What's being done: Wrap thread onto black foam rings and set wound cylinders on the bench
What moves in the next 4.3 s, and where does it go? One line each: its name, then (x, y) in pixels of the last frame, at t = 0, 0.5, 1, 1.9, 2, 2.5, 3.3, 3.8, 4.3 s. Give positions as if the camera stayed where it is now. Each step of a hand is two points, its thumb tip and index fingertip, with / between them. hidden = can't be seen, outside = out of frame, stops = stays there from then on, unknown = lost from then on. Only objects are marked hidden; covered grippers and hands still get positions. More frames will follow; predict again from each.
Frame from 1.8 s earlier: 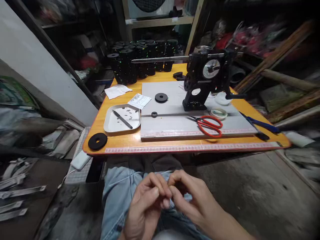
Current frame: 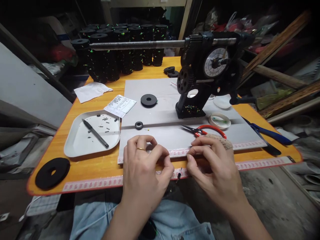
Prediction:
red-handled scissors: (206, 131) (206, 131) (206, 131) (206, 131) (206, 131) outside outside outside (230, 193)
black foam ring with thread and green bits: (149, 230) (149, 230) outside outside outside hidden hidden hidden outside
left hand: (163, 156)/(168, 156) (162, 155)/(167, 156) (169, 169)/(174, 175) outside outside outside outside outside outside
right hand: (191, 154)/(190, 155) (191, 154)/(190, 154) (190, 167)/(188, 168) (193, 189)/(181, 180) (212, 154)/(201, 145) outside/(178, 214) outside outside (228, 199)/(226, 177)

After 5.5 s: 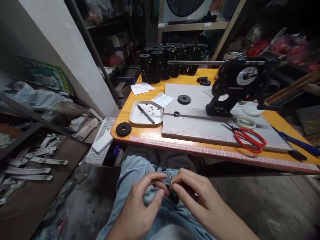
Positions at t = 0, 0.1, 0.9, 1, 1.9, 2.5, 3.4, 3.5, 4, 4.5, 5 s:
left hand: (163, 188)/(165, 177) (168, 192)/(169, 178) (167, 188)/(167, 201) (170, 195)/(169, 204) (169, 192)/(172, 206) (177, 197)/(180, 193) (169, 196)/(171, 198) (164, 194)/(168, 196) (161, 193)/(167, 195) (162, 196)/(165, 191) (166, 190)/(172, 194)
right hand: (174, 185)/(172, 197) (173, 185)/(173, 198) (179, 184)/(181, 195) (178, 181)/(184, 196) (181, 178)/(189, 196) (186, 174)/(195, 193) (191, 178)/(192, 196) (181, 182)/(178, 187) (170, 197)/(168, 199) (171, 192)/(167, 197) (173, 187)/(170, 196)

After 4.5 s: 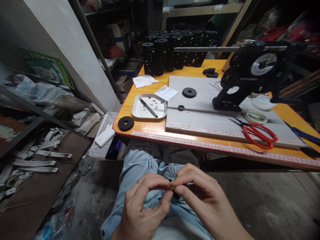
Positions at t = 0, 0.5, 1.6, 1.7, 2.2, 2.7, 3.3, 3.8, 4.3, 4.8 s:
left hand: (166, 191)/(170, 186) (170, 185)/(177, 190) (177, 191)/(184, 188) (175, 187)/(182, 188) (173, 190)/(178, 193) (175, 195)/(181, 198) (175, 201)/(180, 203) (167, 190)/(172, 190) (175, 186)/(179, 190) (181, 203)/(188, 225)
right hand: (176, 187)/(172, 192) (178, 182)/(175, 191) (182, 184)/(182, 193) (182, 183)/(182, 192) (180, 192)/(184, 197) (179, 195)/(187, 200) (178, 200)/(188, 203) (183, 187)/(177, 179) (191, 177)/(184, 176) (186, 174)/(181, 177)

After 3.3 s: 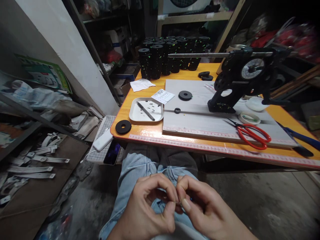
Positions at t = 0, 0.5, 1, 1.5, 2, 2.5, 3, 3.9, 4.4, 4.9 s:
black foam ring with thread and green bits: hidden (175, 194) (177, 195) hidden hidden hidden hidden hidden (166, 189) (168, 189)
left hand: (172, 205)/(176, 206) (164, 194)/(168, 194) (172, 189)/(176, 193) (178, 206)/(185, 229) (180, 214)/(181, 227) (167, 188)/(171, 188) (146, 176)/(149, 182) (164, 187)/(171, 210) (162, 193)/(172, 216) (164, 195)/(178, 213)
right hand: (174, 203)/(184, 207) (179, 190)/(173, 182) (186, 180)/(180, 179) (182, 177)/(177, 180) (182, 178)/(177, 176) (173, 183)/(167, 177) (170, 184)/(171, 193) (171, 165)/(174, 174) (172, 166)/(179, 172) (175, 164)/(183, 174)

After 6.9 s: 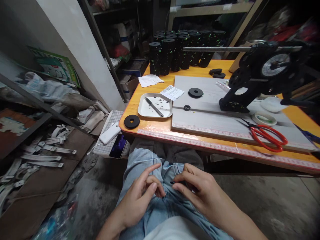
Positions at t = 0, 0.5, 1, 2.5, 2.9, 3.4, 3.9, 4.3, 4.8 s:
black foam ring with thread and green bits: hidden hidden hidden (177, 185) (177, 186) (182, 195) (189, 207) (195, 218) (182, 198)
left hand: (157, 182)/(161, 165) (178, 185)/(185, 204) (174, 180)/(180, 202) (167, 174)/(172, 188) (166, 178)/(171, 177) (164, 178)/(166, 185) (169, 179)/(173, 186) (177, 186)/(179, 203) (172, 183)/(171, 196)
right hand: (175, 184)/(173, 187) (180, 176)/(179, 186) (177, 171)/(179, 181) (181, 173)/(173, 170) (178, 184)/(176, 191) (182, 184)/(177, 188) (178, 179)/(185, 194) (186, 167)/(188, 183) (182, 161)/(183, 172)

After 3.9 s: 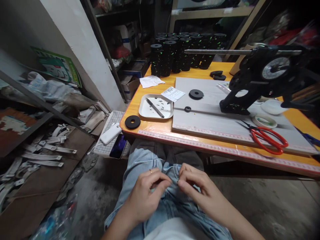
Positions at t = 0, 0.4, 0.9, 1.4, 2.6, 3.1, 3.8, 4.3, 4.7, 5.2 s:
black foam ring with thread and green bits: (189, 208) (195, 219) (182, 199) (178, 198) (177, 198) (176, 199) (178, 200) (179, 200) (176, 200) (180, 199)
left hand: (169, 180)/(173, 187) (177, 187)/(179, 204) (172, 184)/(171, 197) (174, 192)/(174, 205) (170, 191)/(174, 209) (169, 190)/(172, 206) (171, 185)/(176, 180) (178, 184)/(179, 193) (173, 177)/(182, 186) (182, 185)/(179, 195)
right hand: (178, 180)/(185, 196) (187, 168)/(188, 184) (182, 162)/(183, 173) (190, 159)/(193, 169) (195, 157)/(197, 168) (196, 158)/(198, 167) (185, 167)/(185, 185) (186, 164)/(183, 179) (187, 162)/(184, 174) (187, 164)/(188, 176)

